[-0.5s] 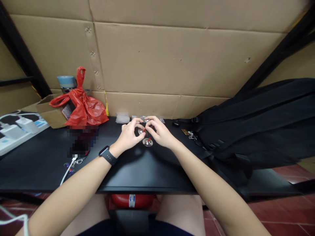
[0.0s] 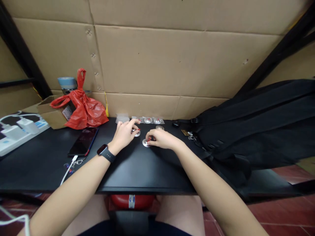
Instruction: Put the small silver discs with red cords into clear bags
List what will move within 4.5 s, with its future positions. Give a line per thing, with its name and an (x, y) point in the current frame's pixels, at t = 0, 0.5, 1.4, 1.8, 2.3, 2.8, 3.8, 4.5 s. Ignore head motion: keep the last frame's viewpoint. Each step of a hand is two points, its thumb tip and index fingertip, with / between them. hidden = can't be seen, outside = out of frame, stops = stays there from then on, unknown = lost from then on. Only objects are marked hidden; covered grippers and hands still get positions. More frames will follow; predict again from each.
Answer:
small silver disc with red cord: (137, 132) (138, 129) (140, 129) (148, 128) (150, 128) (151, 125) (158, 120) (158, 134)
small silver disc with red cord: (146, 142) (147, 140) (142, 131) (148, 130) (150, 129) (152, 126) (159, 121) (156, 135)
small clear plastic bag: hidden hidden hidden hidden hidden (126, 118) (148, 132) (143, 129)
left hand: (149, 130)/(150, 124) (148, 128)/(149, 123) (150, 128)/(149, 123) (132, 124)/(133, 123) (133, 127)/(135, 118) (135, 122)/(138, 116) (159, 142)/(160, 136) (159, 144)/(162, 140)
right hand: (160, 143)/(159, 142) (160, 137)/(161, 139) (153, 129)/(151, 124) (156, 132)/(153, 126) (158, 132)/(155, 125) (160, 130)/(157, 123) (166, 125)/(163, 119) (168, 140)/(162, 134)

